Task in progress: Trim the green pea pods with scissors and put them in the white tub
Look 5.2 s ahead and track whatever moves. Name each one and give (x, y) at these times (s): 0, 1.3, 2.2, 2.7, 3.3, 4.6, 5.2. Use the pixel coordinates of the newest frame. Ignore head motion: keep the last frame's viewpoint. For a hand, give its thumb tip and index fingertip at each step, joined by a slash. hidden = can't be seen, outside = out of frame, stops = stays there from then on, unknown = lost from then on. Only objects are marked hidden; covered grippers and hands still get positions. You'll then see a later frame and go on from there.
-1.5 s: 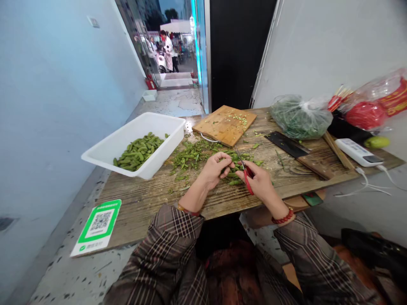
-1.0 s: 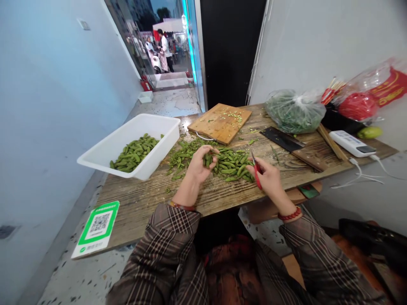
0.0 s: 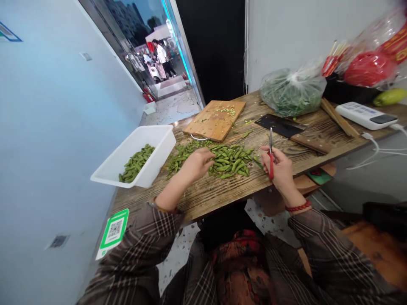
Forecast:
red-handled scissors: (271, 158) (233, 172) (231, 175) (240, 173) (231, 173) (243, 170) (238, 175)
green pea pod: hidden (215, 164) (213, 168) (209, 158) (214, 163) hidden hidden
left hand: (215, 161)/(217, 159) (220, 164)/(222, 162) (220, 169)/(221, 172) (210, 157)/(209, 157) (214, 162)/(214, 161) (221, 170)/(221, 171) (222, 167)/(223, 167)
right hand: (262, 153)/(262, 149) (225, 177)/(225, 162) (228, 180)/(225, 168) (233, 176)/(234, 163) (223, 175)/(224, 161) (236, 175)/(239, 164) (228, 177)/(230, 168)

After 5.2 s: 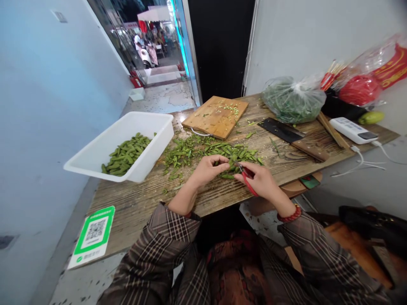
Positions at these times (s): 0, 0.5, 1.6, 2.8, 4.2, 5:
red-handled scissors: (245, 175) (242, 174) (240, 175) (237, 170) (245, 172) (239, 175)
left hand: (232, 166)/(230, 165) (231, 164)/(230, 165) (232, 171)/(230, 171) (227, 161)/(221, 161) (230, 163)/(229, 164) (230, 169)/(230, 170)

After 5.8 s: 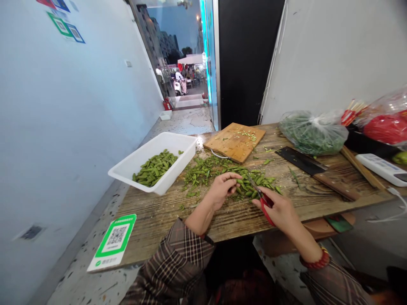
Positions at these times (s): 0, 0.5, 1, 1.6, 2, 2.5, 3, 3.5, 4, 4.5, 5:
red-handled scissors: (261, 198) (257, 196) (254, 195) (289, 192) (261, 182) (247, 187) (251, 186) (257, 184) (256, 192) (253, 196) (255, 199)
handful of green pea pods: (235, 184) (237, 183) (239, 187) (229, 185) (230, 184) (235, 183) (237, 188) (244, 183) (238, 181) (239, 186) (239, 187)
left hand: (240, 181)/(241, 179) (243, 180)/(240, 178) (246, 182)/(242, 183) (235, 182)/(234, 177) (238, 181)/(239, 179) (245, 183)/(242, 185) (246, 185)/(246, 188) (248, 185)/(250, 184) (245, 182)/(242, 178) (247, 186)/(246, 187) (249, 193)/(244, 192)
right hand: (255, 200)/(256, 189) (249, 200)/(251, 187) (247, 196)/(247, 185) (283, 191)/(286, 181) (261, 185)/(258, 175) (243, 189)/(242, 177) (245, 189)/(246, 176) (245, 186)/(246, 173) (248, 198)/(249, 183) (247, 200)/(247, 185) (250, 204)/(248, 193)

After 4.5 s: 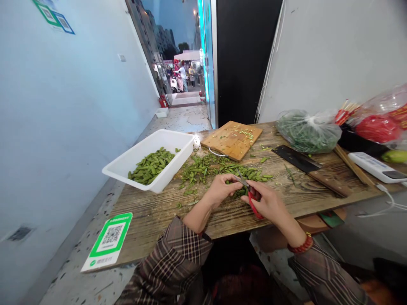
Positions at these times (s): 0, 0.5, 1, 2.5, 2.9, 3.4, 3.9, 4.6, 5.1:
red-handled scissors: (251, 194) (253, 197) (255, 193) (273, 195) (269, 200) (255, 201) (248, 202) (249, 195) (247, 194)
handful of green pea pods: hidden hidden hidden hidden (250, 184) (242, 190) (232, 191) (226, 179) (228, 186)
left hand: (245, 184)/(243, 185) (247, 191)/(242, 190) (240, 177)/(234, 176) (250, 188)/(250, 188) (256, 187)/(249, 184) (253, 194)/(248, 192) (242, 195)/(239, 196) (231, 177)/(225, 175) (233, 181)/(228, 179)
right hand: (244, 198)/(244, 183) (248, 202)/(245, 192) (248, 199)/(249, 185) (265, 194)/(265, 184) (261, 204)/(260, 189) (248, 207)/(247, 190) (243, 206)/(240, 194) (242, 201)/(243, 186) (239, 197)/(241, 184)

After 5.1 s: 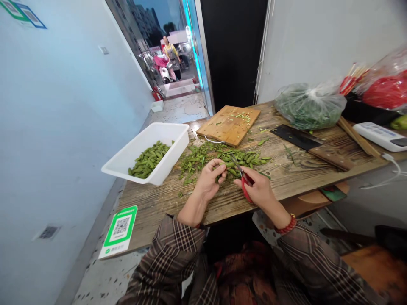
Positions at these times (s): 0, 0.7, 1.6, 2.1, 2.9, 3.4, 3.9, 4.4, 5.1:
red-handled scissors: (244, 178) (266, 174) (277, 172) (272, 167) (272, 170) (271, 170) (252, 172) (242, 174) (243, 177)
handful of green pea pods: (223, 172) (205, 169) hidden hidden hidden hidden hidden hidden hidden
handful of green pea pods: hidden hidden hidden hidden hidden (219, 161) (222, 165) (227, 166) (227, 169)
left hand: (227, 166)/(223, 165) (211, 158)/(209, 160) (195, 144)/(196, 143) (235, 157)/(236, 155) (205, 153)/(207, 148) (224, 163)/(224, 162) (224, 161)/(227, 158) (233, 170)/(234, 167) (233, 173)/(232, 176)
right hand: (235, 182)/(237, 169) (258, 176)/(260, 163) (268, 170)/(269, 161) (266, 170)/(267, 161) (264, 172)/(267, 162) (263, 172)/(266, 162) (245, 176)/(247, 166) (235, 181)/(236, 167) (238, 184)/(235, 174)

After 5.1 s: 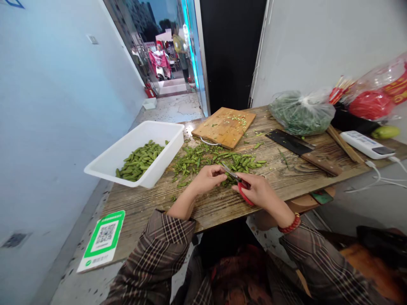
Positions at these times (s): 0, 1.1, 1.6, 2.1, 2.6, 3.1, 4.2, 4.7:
red-handled scissors: (240, 181) (238, 179) (249, 178) (248, 179) (240, 181) (237, 182) (236, 180) (250, 178)
handful of green pea pods: (224, 173) (221, 170) (221, 170) (221, 170) (221, 171) (222, 173) (220, 171) (200, 164)
left hand: (230, 177)/(229, 179) (223, 168)/(220, 166) (219, 174)/(222, 172) (218, 178)/(219, 178) (228, 173)/(226, 171) (230, 176)/(228, 177) (226, 171)/(223, 170) (202, 153)/(203, 160)
right hand: (234, 188)/(232, 177) (232, 184)/(232, 173) (242, 180)/(243, 171) (242, 181)/(242, 172) (233, 188)/(233, 176) (231, 189)/(231, 176) (229, 186)/(230, 173) (242, 179)/(243, 169)

